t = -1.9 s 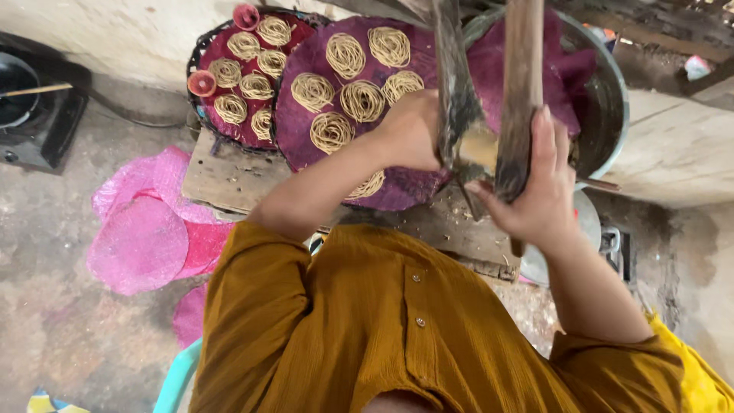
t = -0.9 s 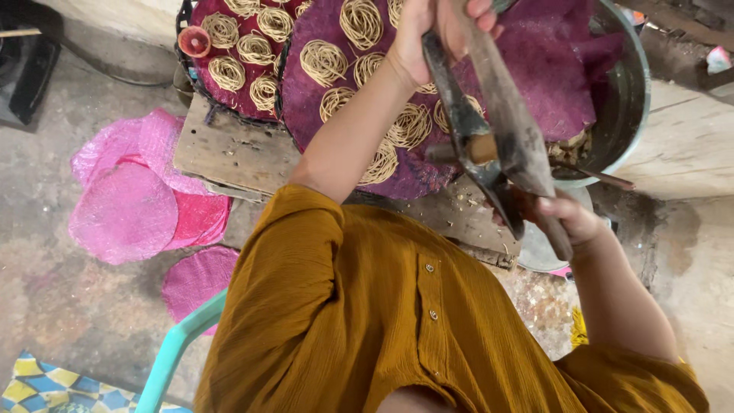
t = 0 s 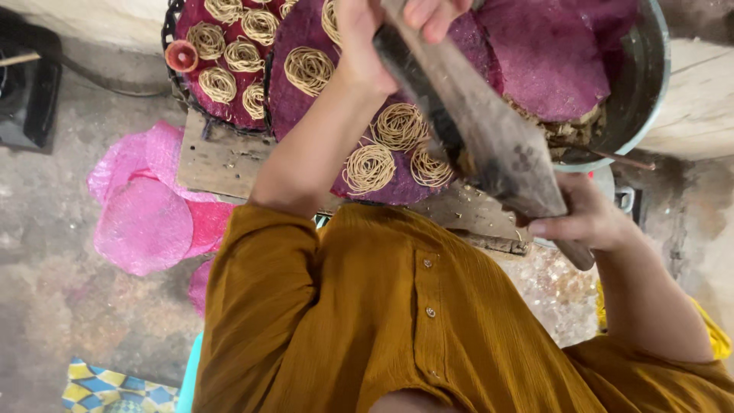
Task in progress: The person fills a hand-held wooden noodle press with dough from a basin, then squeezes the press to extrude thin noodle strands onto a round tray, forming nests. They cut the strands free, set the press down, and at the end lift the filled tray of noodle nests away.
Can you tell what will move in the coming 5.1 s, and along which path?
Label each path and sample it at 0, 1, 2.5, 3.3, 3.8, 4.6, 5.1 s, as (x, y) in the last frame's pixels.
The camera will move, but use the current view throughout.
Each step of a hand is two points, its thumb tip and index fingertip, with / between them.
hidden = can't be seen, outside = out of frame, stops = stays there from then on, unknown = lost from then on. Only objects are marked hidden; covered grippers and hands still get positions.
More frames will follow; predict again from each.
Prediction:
wooden press plunger half: (495, 143) (612, 126) (527, 94) (516, 98) (503, 128) (488, 116) (546, 91)
wooden press half with metal barrel: (447, 132) (552, 140) (484, 110) (468, 100) (459, 128) (452, 111) (527, 103)
left hand: outside/(395, 20) (227, 115)/(211, 96) unknown
right hand: (543, 234)/(523, 198) (582, 241)/(554, 191) (560, 163)/(519, 163) (538, 180)/(544, 165) (526, 211)/(525, 189) (505, 191)/(503, 170) (535, 125)/(527, 125)

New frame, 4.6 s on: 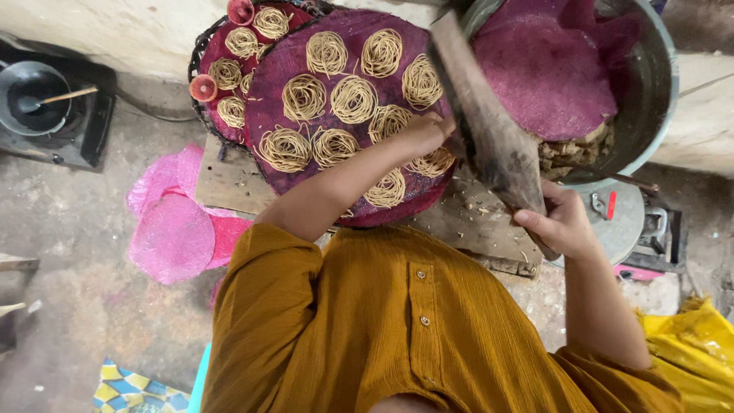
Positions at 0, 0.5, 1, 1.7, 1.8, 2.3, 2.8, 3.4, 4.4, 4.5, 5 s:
wooden press plunger half: (495, 138) (562, 109) (549, 104) (548, 115) stops
wooden press half with metal barrel: (461, 132) (545, 121) hidden hidden hidden hidden hidden hidden hidden hidden hidden
left hand: (457, 117)/(449, 140) (400, 37)/(406, 47) (193, 176)/(219, 153) (273, 124)/(297, 114) (270, 106)/(299, 97) (280, 38)/(291, 48) (308, 42)/(294, 50) (307, 54)/(290, 51) (250, 68)/(277, 75) (257, 76)/(278, 74) (242, 84)/(265, 74)
right hand: (520, 214)/(518, 191) (554, 143)/(547, 143) (544, 144)/(565, 120) (512, 152)/(487, 145) (517, 147)/(479, 143) (518, 159)/(483, 151) (508, 164)/(479, 159) (493, 174)/(469, 171) (473, 180)/(464, 169) (466, 180)/(463, 168) (472, 163)/(481, 147)

